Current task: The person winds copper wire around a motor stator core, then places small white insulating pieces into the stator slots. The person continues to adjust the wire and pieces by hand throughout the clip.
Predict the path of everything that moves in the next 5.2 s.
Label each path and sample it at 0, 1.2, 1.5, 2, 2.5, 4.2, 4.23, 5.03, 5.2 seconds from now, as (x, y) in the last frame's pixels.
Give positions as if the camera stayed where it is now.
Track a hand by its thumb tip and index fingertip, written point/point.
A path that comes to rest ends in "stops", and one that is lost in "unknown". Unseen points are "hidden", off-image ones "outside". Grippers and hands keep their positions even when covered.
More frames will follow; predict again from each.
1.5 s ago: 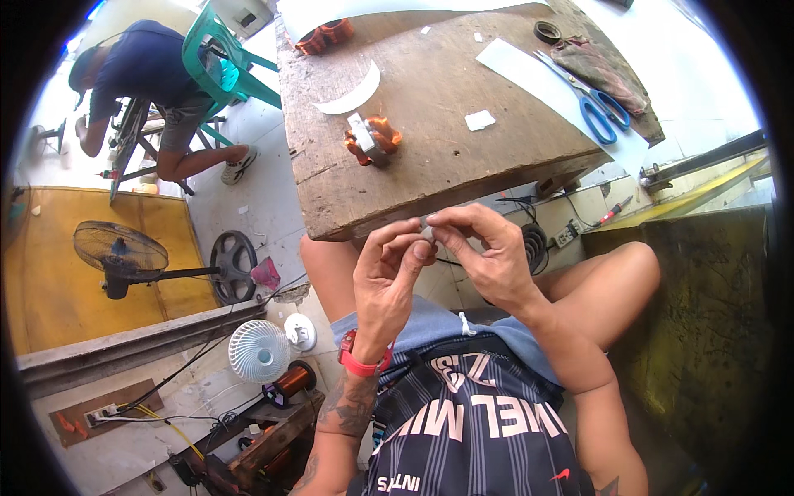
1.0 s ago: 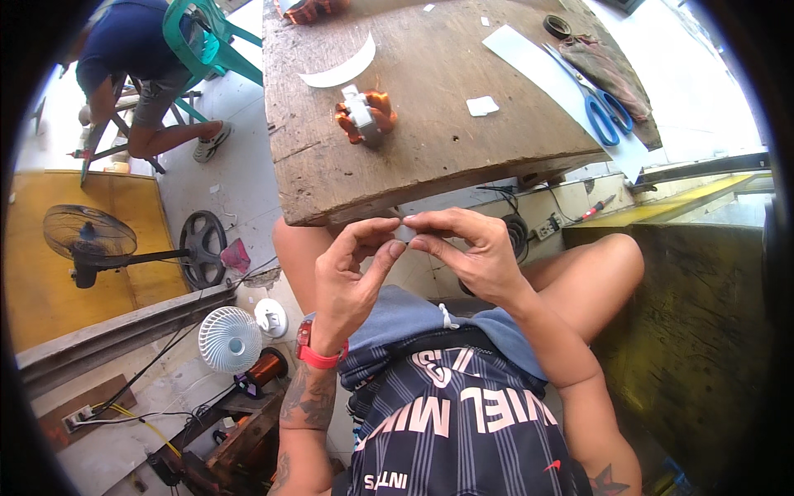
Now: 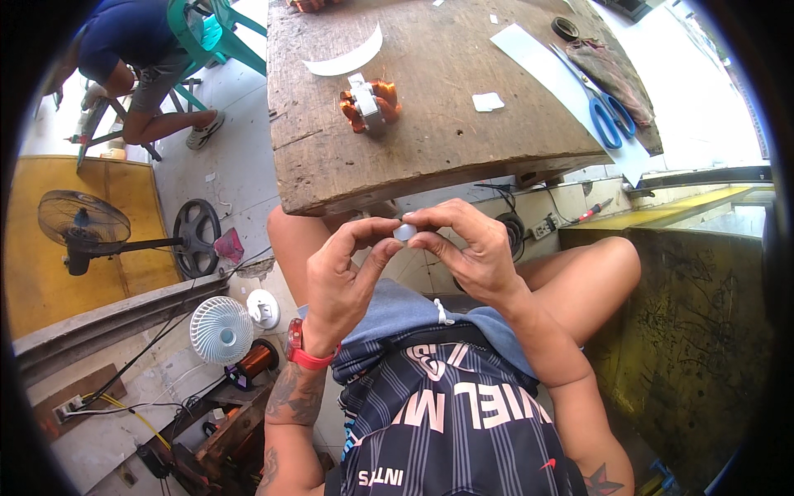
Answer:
motor stator with copper windings: (368, 103) (377, 112) (357, 110) (358, 110) (336, 129) (334, 138) (334, 138) (341, 131) (341, 130)
small folded white insulating piece: (404, 232) (491, 160) (495, 150) (496, 150) (372, 132) hidden hidden hidden hidden
left hand: (396, 244)/(389, 224) (380, 117)/(365, 85) (362, 112)/(339, 104) (336, 89)/(336, 99) (321, 144)/(324, 121) (327, 159)/(320, 138) (327, 156)/(319, 134) (330, 149)/(330, 135) (331, 146)/(327, 133)
right hand: (412, 244)/(411, 220) (493, 169)/(500, 154) (500, 160)/(507, 148) (498, 158)/(506, 148) (393, 147)/(389, 132) (431, 148)/(422, 119) (419, 156)/(407, 125) (384, 179)/(371, 147) (386, 176)/(371, 145)

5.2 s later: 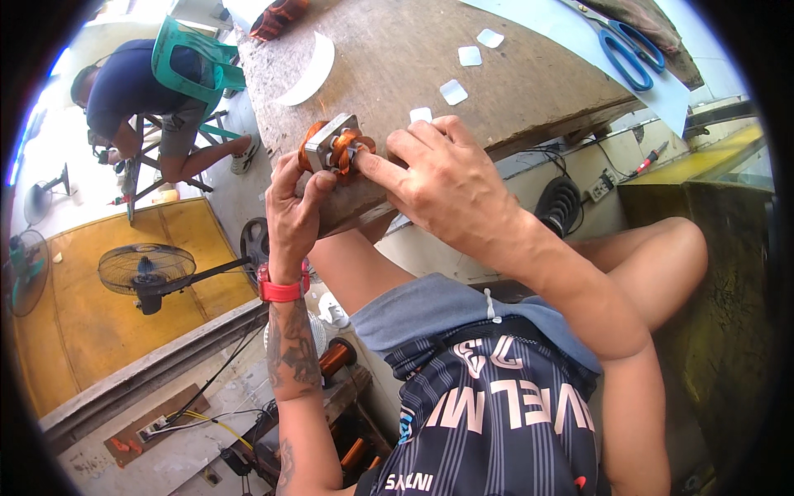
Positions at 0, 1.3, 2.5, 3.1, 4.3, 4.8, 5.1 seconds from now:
motor stator with copper windings: (335, 148) (333, 151) (331, 150) (328, 151) (341, 139) (360, 150) (361, 151)
small white insulating square: (421, 117) (421, 117) (421, 117) (421, 117) (421, 121) (447, 86) (460, 68)
small white insulating square: (453, 92) (453, 92) (453, 92) (453, 92) (453, 92) (477, 44) (485, 41)
left hand: (328, 168)/(326, 152) (328, 179)/(316, 147) (335, 181)/(322, 153) (326, 179)/(310, 145) (334, 168)/(321, 150) (354, 182)/(320, 169) (362, 143)/(345, 133)
right hand: (389, 184)/(362, 159) (424, 184)/(407, 152) (368, 168)/(365, 148) (375, 169)/(361, 151) (452, 144)/(437, 113) (463, 62)/(463, 22) (431, 88)/(427, 67)

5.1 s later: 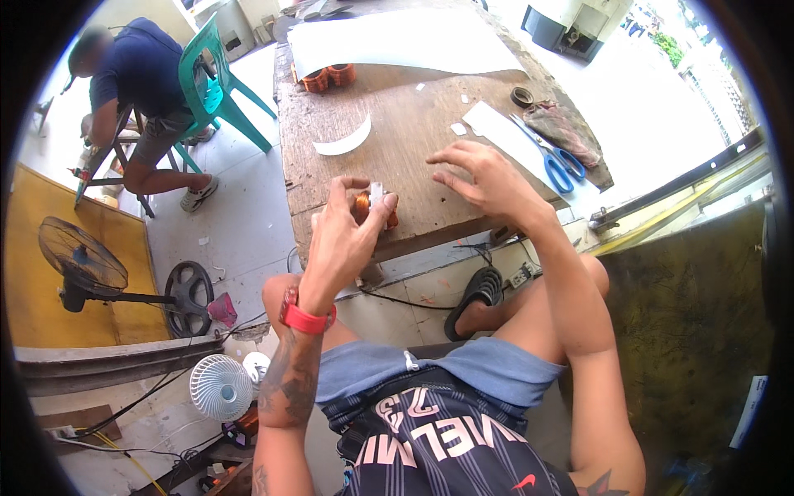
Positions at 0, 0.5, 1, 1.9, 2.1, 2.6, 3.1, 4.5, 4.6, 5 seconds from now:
motor stator with copper windings: (376, 207) (376, 195) (376, 195) (378, 194) (374, 198) (373, 201) (370, 202) (370, 206) (370, 207) (379, 236)
small white insulating square: (458, 168) (471, 154) stops
left hand: (385, 199)/(362, 191) (366, 224)/(344, 164) (395, 102)/(409, 134) (369, 186)/(348, 185) (367, 192)/(353, 184) (374, 230)/(365, 180) (364, 232)/(358, 193) (367, 241)/(361, 192) (364, 240)/(359, 194) (370, 274)/(369, 240)
right hand: (437, 176)/(434, 162) (482, 188)/(479, 178) (433, 225)/(427, 178) (414, 181)/(427, 185) (379, 202)/(401, 180) (384, 238)/(378, 172) (393, 226)/(382, 185) (379, 247)/(383, 188) (383, 245)/(386, 190) (394, 272)/(393, 238)

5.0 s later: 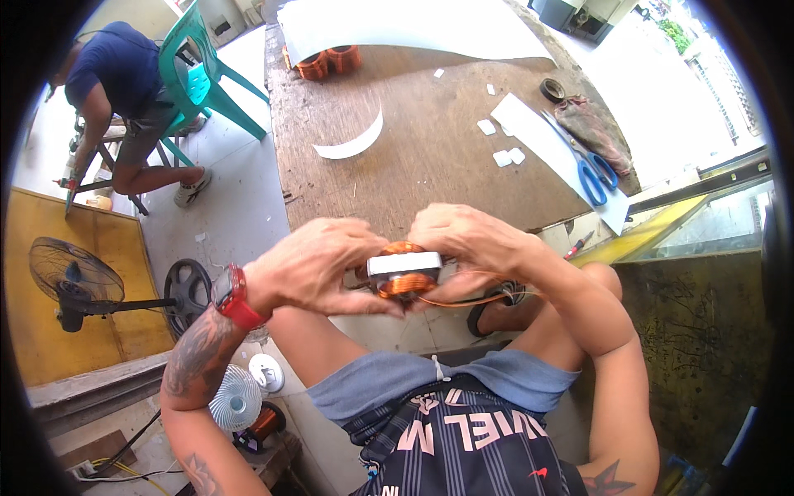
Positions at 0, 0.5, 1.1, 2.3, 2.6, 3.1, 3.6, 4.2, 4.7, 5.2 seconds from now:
motor stator with copper windings: (403, 269) (420, 283) (395, 247) (414, 230) (414, 235) (414, 235) (414, 235) (397, 201) (411, 213) (404, 215)
left hand: (392, 308)/(387, 263) (408, 284)/(411, 302) (366, 239)/(364, 220) (384, 247)/(405, 233) (397, 254)/(390, 205) (445, 198)/(412, 180) (484, 50)/(487, 74) (363, 174)/(405, 168) (345, 200)/(373, 202) (376, 195)/(381, 173)
right hand: (418, 303)/(414, 259) (430, 281)/(426, 297) (388, 238)/(430, 264) (446, 230)/(431, 210) (454, 227)/(440, 203) (512, 217)/(507, 214) (416, 182)/(401, 169) (525, 156)/(513, 135) (421, 244)/(409, 179) (427, 245)/(415, 152)

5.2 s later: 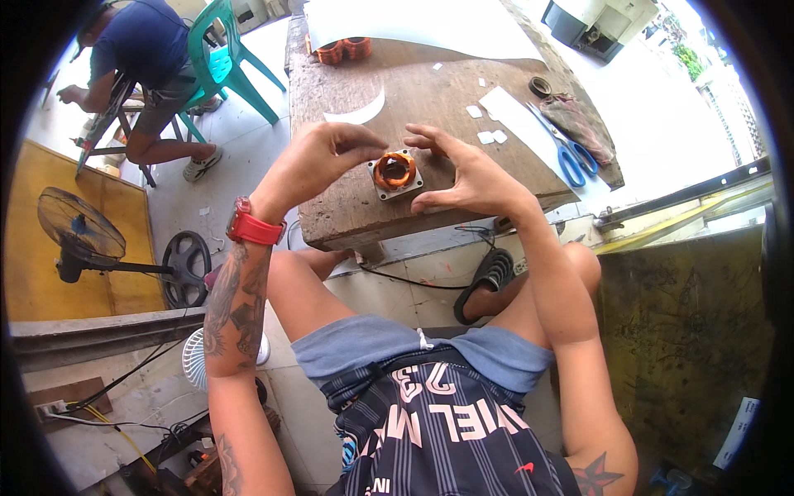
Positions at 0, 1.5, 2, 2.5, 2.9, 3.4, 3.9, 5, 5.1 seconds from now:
left hand: (372, 158)/(379, 142) (426, 287)/(451, 269) (391, 190)/(391, 172) (391, 182)/(385, 160) (385, 166)/(385, 154) (404, 196)/(415, 132) (411, 178)/(385, 130) (372, 201)/(383, 141) (374, 200)/(385, 140)
right hand: (413, 204)/(409, 125) (406, 201)/(395, 228) (416, 174)/(409, 162) (410, 178)/(403, 162) (405, 166)/(403, 153) (482, 156)/(482, 133) (467, 189)/(465, 168) (387, 216)/(409, 143) (384, 214)/(407, 138)

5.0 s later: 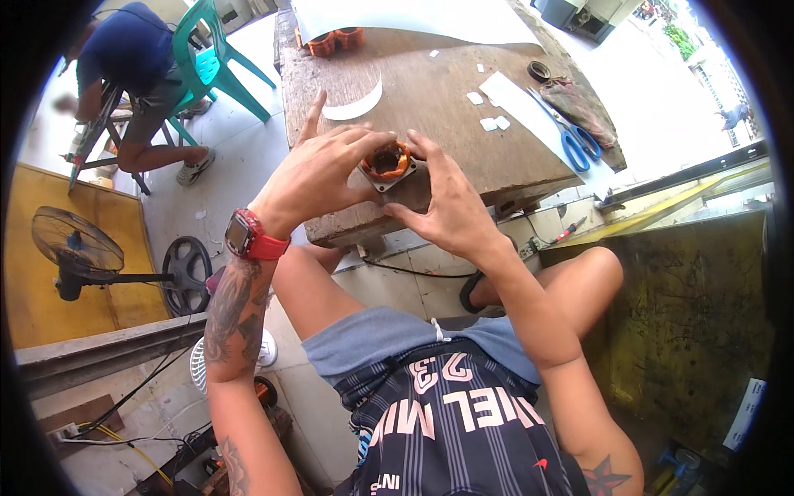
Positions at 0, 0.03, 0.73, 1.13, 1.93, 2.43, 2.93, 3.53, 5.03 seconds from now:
motor stator with copper windings: (386, 162) (387, 157) (395, 173) (395, 173) (392, 168) (391, 169) (392, 172) (399, 173) (398, 167)
left hand: (376, 189)/(385, 128) (378, 188)/(386, 127) (391, 210)/(392, 180) (396, 203)/(393, 175) (394, 188)/(388, 181) (392, 196)/(383, 175) (388, 202)/(393, 179) (381, 179)/(371, 144) (395, 190)/(395, 176)
right hand: (393, 204)/(412, 129) (390, 202)/(411, 123) (420, 196)/(400, 170) (415, 199)/(404, 173) (409, 186)/(401, 168) (408, 184)/(403, 162) (409, 199)/(399, 179) (421, 170)/(418, 148) (414, 193)/(410, 172)

